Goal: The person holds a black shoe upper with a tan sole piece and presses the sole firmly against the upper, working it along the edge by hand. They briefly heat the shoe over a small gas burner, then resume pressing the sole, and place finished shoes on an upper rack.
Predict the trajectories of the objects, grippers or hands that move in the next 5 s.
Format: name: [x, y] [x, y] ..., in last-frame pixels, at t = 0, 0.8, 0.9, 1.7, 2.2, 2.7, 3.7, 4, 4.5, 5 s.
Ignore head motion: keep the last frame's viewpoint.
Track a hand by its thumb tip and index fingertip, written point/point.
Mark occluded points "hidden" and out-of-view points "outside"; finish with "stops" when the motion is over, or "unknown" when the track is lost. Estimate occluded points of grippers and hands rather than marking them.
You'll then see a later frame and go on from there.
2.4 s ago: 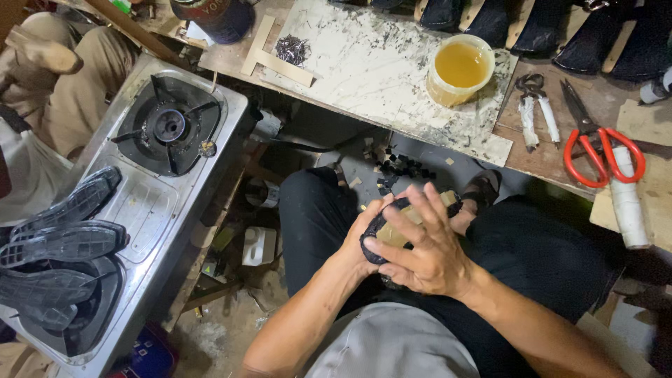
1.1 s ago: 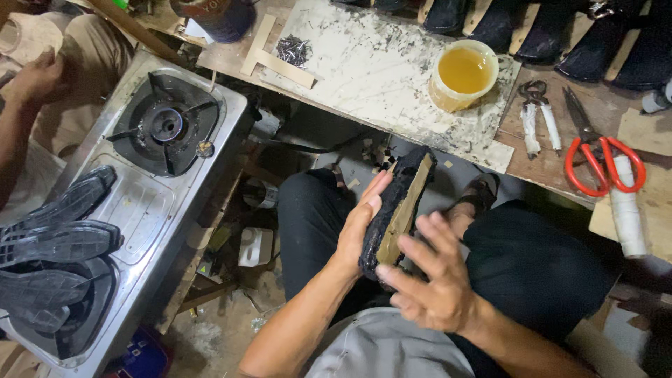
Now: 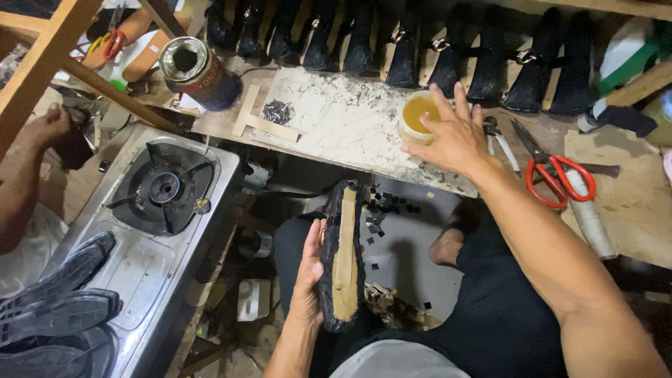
black shoe with tan sole piece: [343, 255] [386, 241] [385, 241] [383, 244] [388, 253] [370, 251] [358, 264] [372, 263] [372, 264] [366, 265]
left hand: [318, 265]/[321, 219] [360, 239]/[364, 207] [360, 237]/[363, 206] [359, 255]/[363, 215] [361, 267]/[369, 222] [338, 255]/[352, 215] [337, 244]/[356, 223] [352, 248]/[364, 226] [354, 256]/[364, 230] [351, 262]/[357, 231]
right hand: [407, 155]/[422, 123] [385, 270]/[380, 226] [380, 287]/[377, 241] [387, 297]/[374, 280] [402, 245]/[395, 225] [383, 269]/[378, 246] [393, 235]/[383, 212] [387, 239]/[385, 204] [394, 236]/[386, 215] [408, 227]/[403, 208]

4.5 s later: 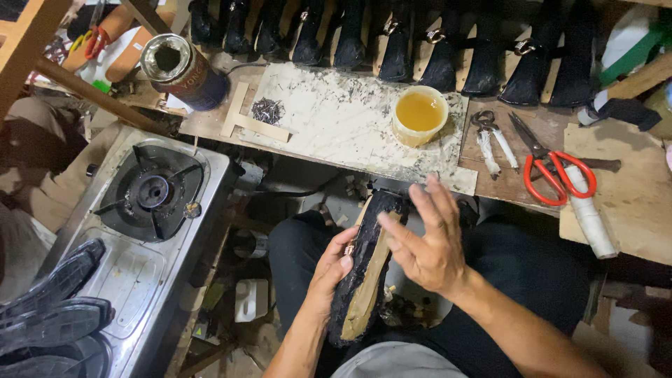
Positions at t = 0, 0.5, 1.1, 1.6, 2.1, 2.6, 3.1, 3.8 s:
black shoe with tan sole piece: [368, 267] [362, 268] [354, 275] [334, 276] [338, 279] [363, 253] [363, 244] [375, 265]
left hand: [349, 259]/[359, 231] [346, 266]/[353, 232] [331, 258]/[354, 233] [308, 255]/[354, 248] [309, 269]/[335, 235] [336, 241]/[356, 214] [337, 224]/[361, 216] [348, 257]/[366, 221]
right hand: [389, 239]/[381, 218] [403, 230]/[397, 210] [386, 245]/[380, 227] [406, 170]/[409, 149] [407, 152]/[417, 162] [368, 317]/[354, 295] [382, 280]/[367, 254] [397, 232]/[391, 196]

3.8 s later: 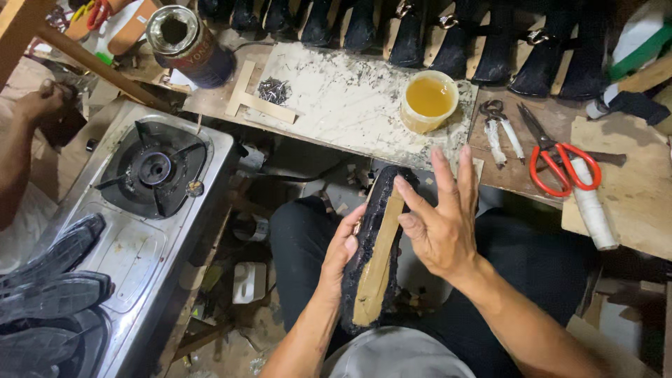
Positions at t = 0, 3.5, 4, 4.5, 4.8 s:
black shoe with tan sole piece: hidden hidden hidden outside [299, 227]
left hand: [352, 239]/[369, 205] outside unknown

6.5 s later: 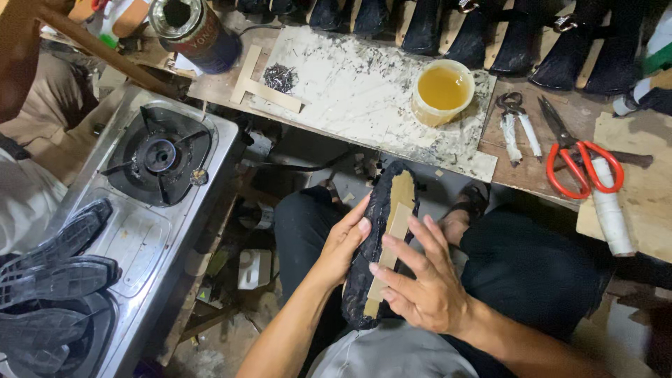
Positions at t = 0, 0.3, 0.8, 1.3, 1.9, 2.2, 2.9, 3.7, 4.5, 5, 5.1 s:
black shoe with tan sole piece: [382, 247] [378, 257] [358, 251] [341, 247] [374, 256] [373, 258] [372, 259] [334, 221] [367, 202] [368, 202] [359, 206]
left hand: [367, 222]/[375, 196] [367, 233]/[377, 205] [340, 233]/[350, 200] [321, 216]/[340, 195] [363, 226]/[379, 198] [364, 232]/[378, 200] [363, 238]/[371, 204] [303, 214]/[338, 204] [346, 212]/[348, 178] [348, 210]/[349, 178] [337, 210]/[343, 179]
right hand: [385, 286]/[375, 265] [388, 279]/[373, 262] [412, 199]/[411, 186] [436, 110]/[444, 101] [396, 233]/[389, 195] [393, 255]/[378, 240] [401, 218]/[391, 199] [420, 145]/[423, 123] [373, 282]/[360, 248] [379, 287]/[362, 262] [402, 246]/[388, 231]

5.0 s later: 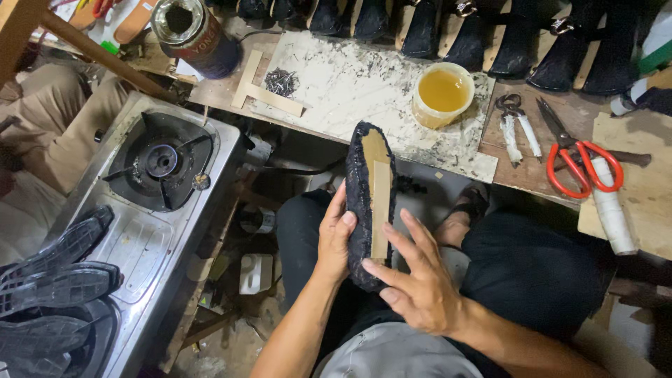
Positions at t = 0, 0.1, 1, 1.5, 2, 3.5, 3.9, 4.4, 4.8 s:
black shoe with tan sole piece: [372, 205] [362, 208] [364, 204] [385, 204] [389, 216] [367, 221] [352, 228] [347, 240] [357, 237]
left hand: [352, 213]/[351, 181] [341, 213]/[345, 182] [344, 206]/[347, 178] [365, 206]/[369, 177] [372, 208]/[381, 187] [342, 211]/[365, 201] [326, 219]/[338, 187] [299, 228]/[341, 198] [327, 231]/[347, 201]
right hand: [384, 289]/[367, 264] [407, 247]/[393, 232] [417, 203]/[414, 195] [392, 285]/[374, 262] [392, 285]/[377, 267] [418, 233]/[411, 218] [440, 117]/[452, 106] [432, 124]/[445, 107] [440, 114]/[453, 109]

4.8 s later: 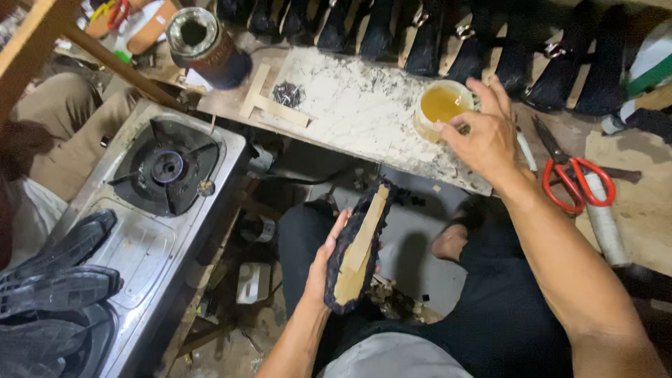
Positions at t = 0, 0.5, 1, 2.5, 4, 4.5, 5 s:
black shoe with tan sole piece: [358, 247] [386, 232] [393, 245] [387, 245] stops
left hand: [329, 240]/[349, 212] [358, 223]/[372, 199] [369, 226]/[386, 208] [362, 222]/[386, 224] [364, 227]/[393, 229] [362, 225]/[381, 219] [364, 231]/[373, 208]
right hand: [440, 129]/[453, 125] [373, 313]/[362, 273] [387, 294]/[370, 268] [382, 296]/[371, 276] [387, 301]/[379, 276] [393, 307]/[386, 288] [390, 309]/[379, 285]

